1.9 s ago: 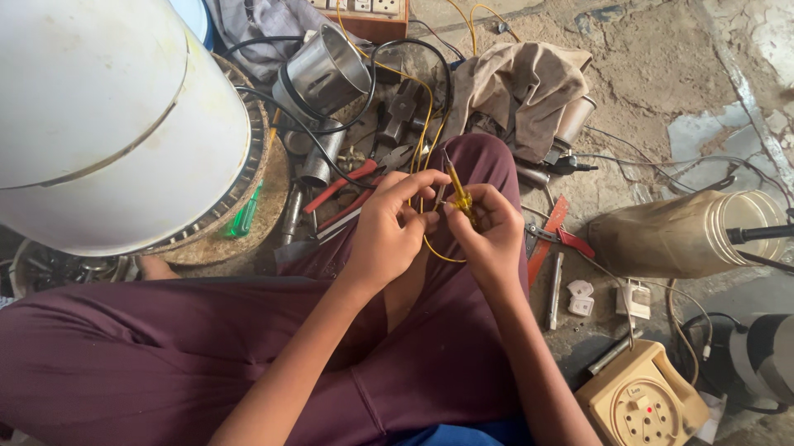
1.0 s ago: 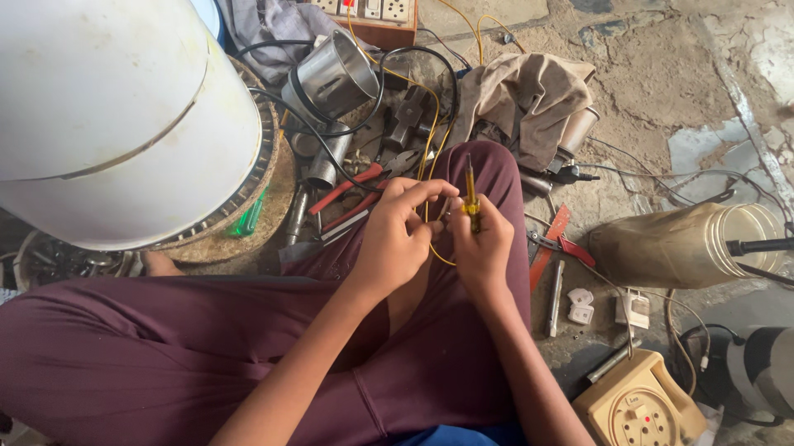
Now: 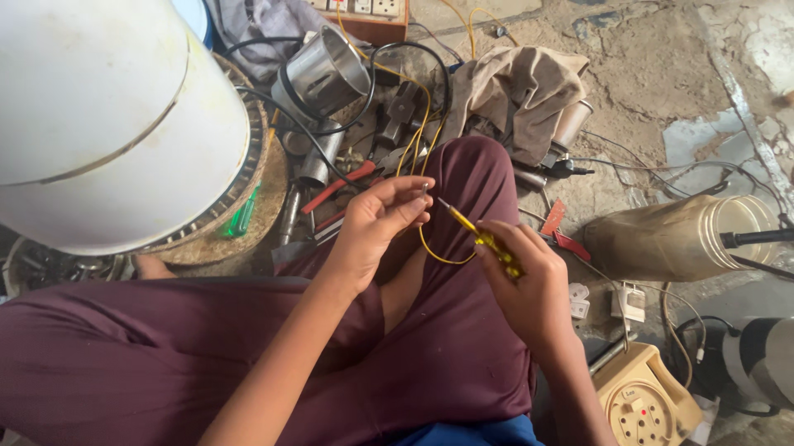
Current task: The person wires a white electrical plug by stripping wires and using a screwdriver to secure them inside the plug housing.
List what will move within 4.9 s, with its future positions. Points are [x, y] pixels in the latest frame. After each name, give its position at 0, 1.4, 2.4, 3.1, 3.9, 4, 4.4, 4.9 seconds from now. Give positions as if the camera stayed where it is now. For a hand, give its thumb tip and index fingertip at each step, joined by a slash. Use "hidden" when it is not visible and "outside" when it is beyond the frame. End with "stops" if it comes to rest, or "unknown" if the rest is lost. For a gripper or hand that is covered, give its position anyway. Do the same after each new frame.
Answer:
yellow tester screwdriver: [484, 239] [474, 249] [473, 249] [472, 249] [465, 243] [459, 248] [459, 249] [452, 256]
left hand: [421, 204]/[429, 182] [413, 206]/[423, 196] [412, 205]/[423, 196] [412, 204]/[423, 197] [403, 203]/[409, 195] stops
right hand: [482, 248]/[485, 225] [472, 256]/[470, 234] [468, 259]/[471, 236] [468, 258]/[471, 235] [460, 251]/[469, 233] [459, 245]/[460, 237] [455, 248]/[463, 250] [454, 246]/[445, 268]

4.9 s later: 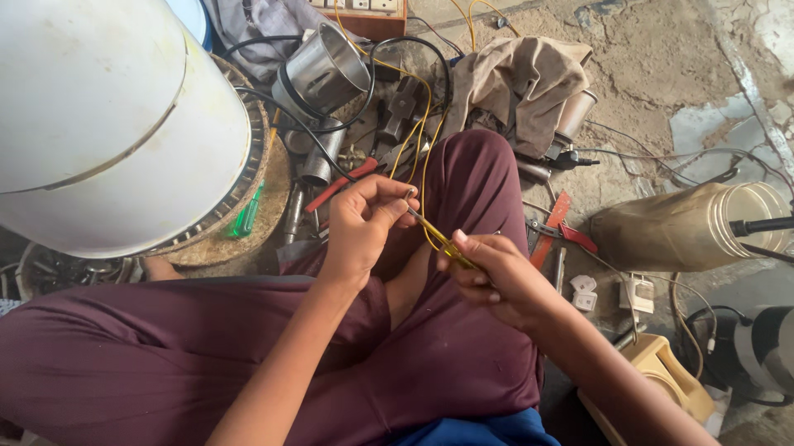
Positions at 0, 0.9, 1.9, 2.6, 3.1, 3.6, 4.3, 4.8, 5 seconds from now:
yellow tester screwdriver: [452, 250] [455, 248] [446, 300] [425, 361] [463, 381] stops
yellow wire with metal pins: [416, 155] [416, 153] [416, 164] [424, 165] [437, 162] [439, 163] [459, 135] stops
white plug housing base: [583, 300] [583, 300] [583, 300] [583, 300] [583, 300] [597, 305] [451, 184] stops
left hand: [404, 200]/[410, 192] [408, 199]/[414, 190] [442, 229]/[444, 228] [414, 224]/[426, 216] [422, 219]/[429, 206] [425, 212]/[429, 196] [443, 167]/[443, 159] stops
right hand: [454, 240]/[445, 262] [450, 260]/[441, 251] [445, 298]/[456, 326] [429, 366]/[430, 359] [596, 304]/[616, 287] [593, 301]/[594, 281] [451, 188]/[458, 169] [462, 170]/[456, 162] [458, 161]/[452, 158]

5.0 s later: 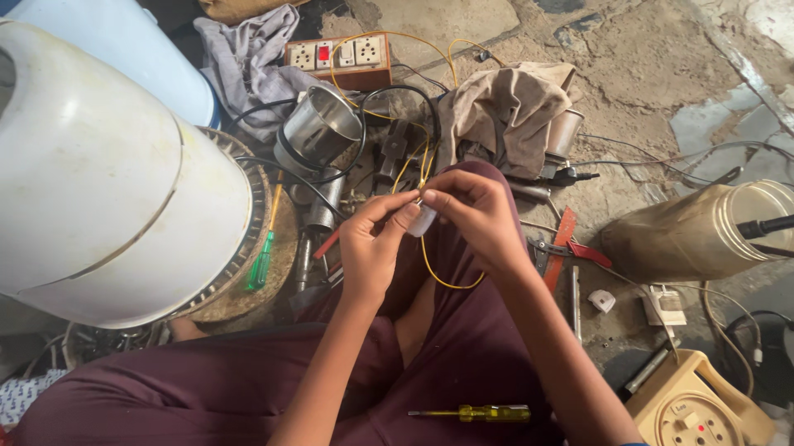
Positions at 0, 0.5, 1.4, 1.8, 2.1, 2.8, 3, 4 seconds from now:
yellow wire with metal pins: [426, 166] [419, 168] [413, 179] [403, 183] [398, 183] [404, 180] stops
white plug housing base: [421, 219] [422, 225] [429, 231] [427, 234] [428, 237] [434, 242] stops
left hand: [413, 205]/[415, 193] [418, 214]/[421, 201] [424, 220]/[423, 207] [426, 218]/[429, 207] [426, 221]/[429, 209] [436, 232]/[437, 221] [435, 230]/[438, 215] [435, 226]/[429, 217]
right hand: [427, 194]/[423, 191] [427, 201]/[425, 194] [487, 253]/[484, 242] [459, 229]/[457, 219] [450, 220]/[451, 213] [450, 221]/[450, 213] [444, 224]/[448, 218] [444, 209]/[452, 208]

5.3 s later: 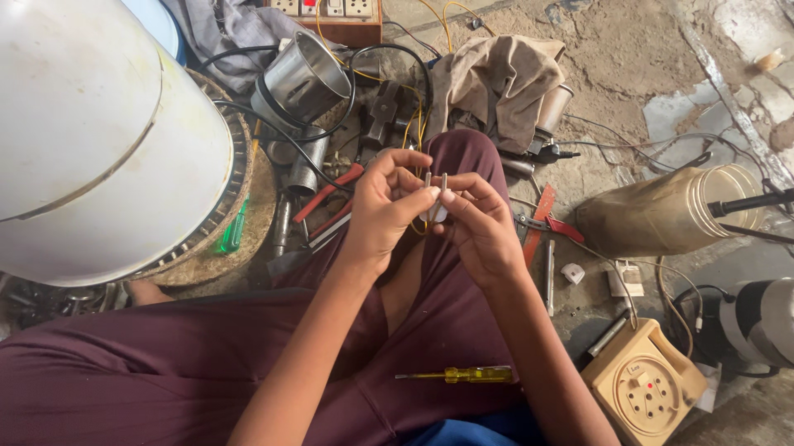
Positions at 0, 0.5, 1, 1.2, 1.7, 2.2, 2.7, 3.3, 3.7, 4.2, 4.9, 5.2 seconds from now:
yellow wire with metal pins: [414, 133] [421, 141] [428, 145] [423, 150] [422, 145] [424, 147] [423, 147] [428, 149] stops
white plug housing base: [437, 208] [440, 213] [435, 212] [422, 209] [417, 212] [420, 208] [429, 209] stops
white plug housing cover: [572, 273] [572, 273] [572, 273] [572, 273] [572, 273] [586, 282] [575, 289] [576, 292] [589, 291] [582, 290] [585, 282] [582, 282]
left hand: [433, 190]/[425, 162] [445, 197]/[444, 178] [438, 201]/[437, 183] [422, 196]/[414, 172] [419, 196]/[407, 173] [423, 195]/[411, 174] stops
right hand: [451, 192]/[446, 184] [458, 197]/[466, 201] [483, 214]/[479, 213] [558, 276]/[565, 265] [590, 300]/[578, 266] [574, 292]/[580, 268] [585, 283]/[575, 278] [564, 306]/[569, 279] [597, 296]/[592, 283] [588, 296]/[589, 289] [590, 290]/[591, 283] [588, 288]/[588, 277]

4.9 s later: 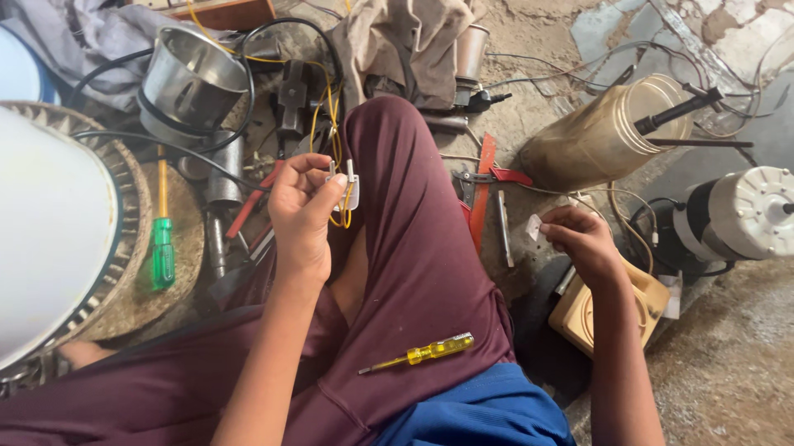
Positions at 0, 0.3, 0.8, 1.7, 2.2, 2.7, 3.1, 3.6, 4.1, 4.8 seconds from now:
yellow wire with metal pins: [328, 133] [331, 129] [329, 130] [317, 127] [308, 130] [312, 124] [309, 126] [307, 129] [316, 127] [321, 119]
white plug housing base: [345, 191] [346, 191] [343, 192] [335, 187] [344, 182] [352, 172] [338, 182] [332, 186] [325, 187] [342, 199]
white plug housing cover: [533, 227] [531, 226] [522, 221] [334, 185] [315, 195] [321, 179] [299, 194] [280, 202] [289, 199] [313, 204]
left hand: [342, 179]/[327, 162] [342, 179]/[327, 160] [340, 178]/[323, 161] [336, 175]/[329, 169] [332, 178]/[331, 163] [351, 187]/[341, 158] [343, 200]/[329, 164] [345, 208]/[329, 163] [335, 198]/[331, 162] [321, 196]/[322, 167]
right hand: [543, 232]/[542, 225] [540, 231]/[538, 219] [530, 225]/[533, 214] [356, 201]/[362, 173] [349, 202]/[366, 182] [362, 198]/[365, 174] [352, 207]/[358, 191] [351, 199]/[342, 182] [363, 230]/[338, 190] [340, 160]/[337, 160]

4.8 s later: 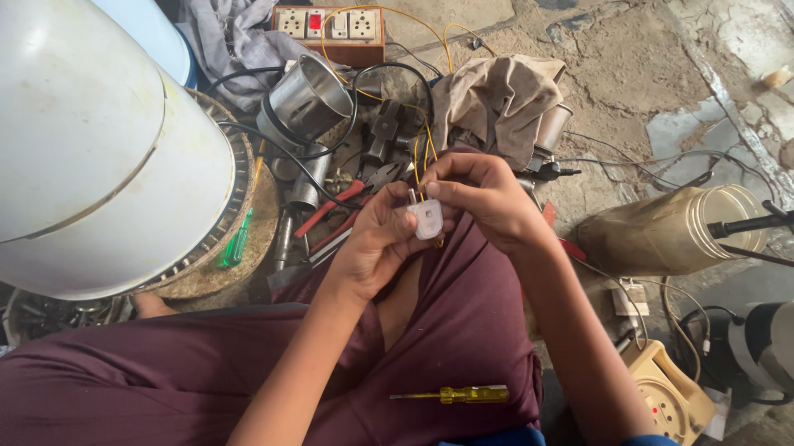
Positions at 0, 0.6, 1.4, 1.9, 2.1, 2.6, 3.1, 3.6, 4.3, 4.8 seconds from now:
yellow wire with metal pins: [426, 149] [425, 154] [429, 163] [561, 207] [569, 208] [534, 193] [474, 161] [449, 161] [442, 173] [437, 154]
white plug housing base: [424, 222] [420, 225] [456, 224] [664, 275] [668, 264] [629, 249] [529, 249] [485, 248] [474, 244] [471, 222]
white plug housing cover: [427, 218] [420, 220] [457, 220] [663, 270] [666, 260] [627, 245] [528, 246] [483, 245] [472, 241] [472, 219]
left hand: [410, 215]/[412, 190] [406, 219]/[404, 195] [451, 227]/[455, 213] [597, 347]/[595, 340] [630, 340]/[624, 339] [628, 335]/[620, 331] [528, 225]/[527, 213] [482, 228]/[486, 216] [465, 262]/[448, 218] [469, 228]/[446, 201]
right hand: [432, 188]/[428, 187] [418, 222]/[408, 206] [457, 219]/[453, 219] [666, 270]/[677, 275] [668, 265]/[686, 265] [638, 250]/[640, 235] [534, 260]/[548, 233] [489, 258]/[500, 233] [478, 252]/[485, 226] [574, 262]/[577, 254]

